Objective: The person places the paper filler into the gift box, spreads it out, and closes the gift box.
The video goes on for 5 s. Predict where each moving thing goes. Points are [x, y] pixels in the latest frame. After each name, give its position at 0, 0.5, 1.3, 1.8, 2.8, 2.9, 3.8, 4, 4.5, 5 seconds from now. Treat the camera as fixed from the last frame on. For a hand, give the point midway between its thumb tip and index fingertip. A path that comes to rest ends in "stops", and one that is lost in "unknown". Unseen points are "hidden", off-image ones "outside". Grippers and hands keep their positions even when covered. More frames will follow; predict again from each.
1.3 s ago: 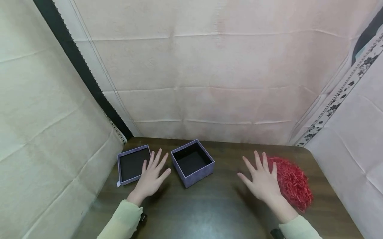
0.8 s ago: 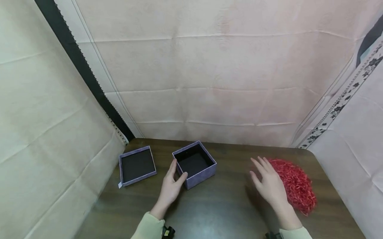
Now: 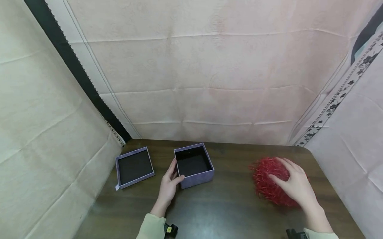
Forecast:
bunch of red shredded paper: [276, 180] [276, 180] [272, 177] [275, 174] [278, 157] [277, 156] [247, 142] [238, 138] [213, 141] [198, 141]
right hand: [271, 167] [275, 169] [273, 170] [279, 166] [291, 152] [290, 151] [261, 136] [253, 133] [225, 132] [206, 130]

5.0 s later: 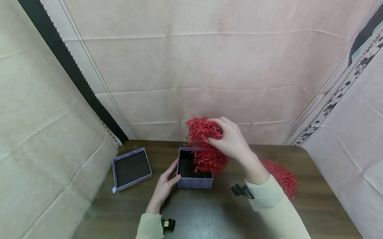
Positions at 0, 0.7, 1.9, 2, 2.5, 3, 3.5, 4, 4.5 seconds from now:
bunch of red shredded paper: [206, 144] [195, 147] [195, 155] [196, 157] [193, 164] [189, 167] stops
right hand: [206, 130] [193, 132] [193, 142] [194, 146] [193, 159] [189, 166] [190, 167] [191, 169] [192, 169]

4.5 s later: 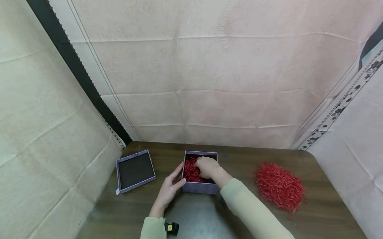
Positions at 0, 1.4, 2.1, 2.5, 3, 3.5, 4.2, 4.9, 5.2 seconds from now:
bunch of red shredded paper: [194, 171] [205, 175] stops
bunch of red shredded paper: [279, 187] [279, 187] [279, 187] [276, 187] [273, 185] [272, 185] [278, 183] [280, 179] [273, 176]
right hand: [196, 172] [226, 164] [262, 178] [271, 185] [269, 186] [272, 186] [279, 179] [280, 174] [272, 172]

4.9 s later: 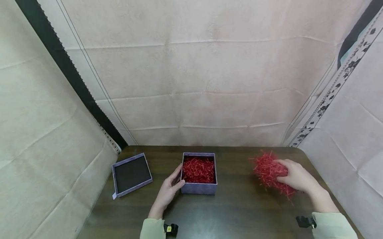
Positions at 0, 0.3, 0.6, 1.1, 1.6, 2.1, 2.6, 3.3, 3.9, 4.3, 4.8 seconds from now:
bunch of red shredded paper: [271, 173] [264, 171] [255, 168] [233, 164] [210, 166] [201, 169] [197, 171] [201, 170] stops
right hand: [273, 170] [265, 168] [255, 166] [234, 162] [213, 164] [201, 169] [195, 173] [201, 169] [199, 172] [199, 172] [196, 170]

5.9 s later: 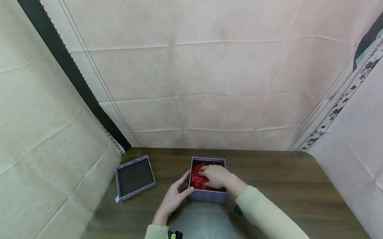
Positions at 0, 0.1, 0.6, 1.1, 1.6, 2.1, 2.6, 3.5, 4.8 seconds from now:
bunch of red shredded paper: [201, 178] [201, 178] [205, 176] [204, 177] [203, 177] [200, 176] [205, 176] [210, 177] [210, 177]
left hand: [191, 178] [191, 178] [191, 177] [191, 178] [191, 177] [191, 177] [190, 178] [183, 180] [116, 183]
right hand: [199, 180] [199, 179] [201, 174] [205, 183] [197, 175] [193, 179] [200, 172] [217, 172] [223, 176]

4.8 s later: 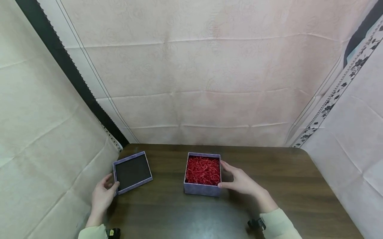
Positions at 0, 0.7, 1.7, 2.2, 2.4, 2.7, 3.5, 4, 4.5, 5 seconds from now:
purple gift box base: [203, 175] [203, 175] [204, 175] [205, 175] [205, 175] [209, 185] stops
purple gift box lid with ribbon: [132, 173] [132, 173] [134, 173] [138, 169] [143, 163] [154, 158] [185, 171] [190, 169] [195, 166] [201, 162]
left hand: [113, 178] [115, 180] [115, 183] [119, 179] [123, 173] [133, 167] [163, 173] [166, 171] [173, 169] [178, 167]
right hand: [217, 172] [218, 172] [218, 172] [218, 172] [218, 171] [215, 163] [203, 164] [210, 163] [211, 169] [214, 170]

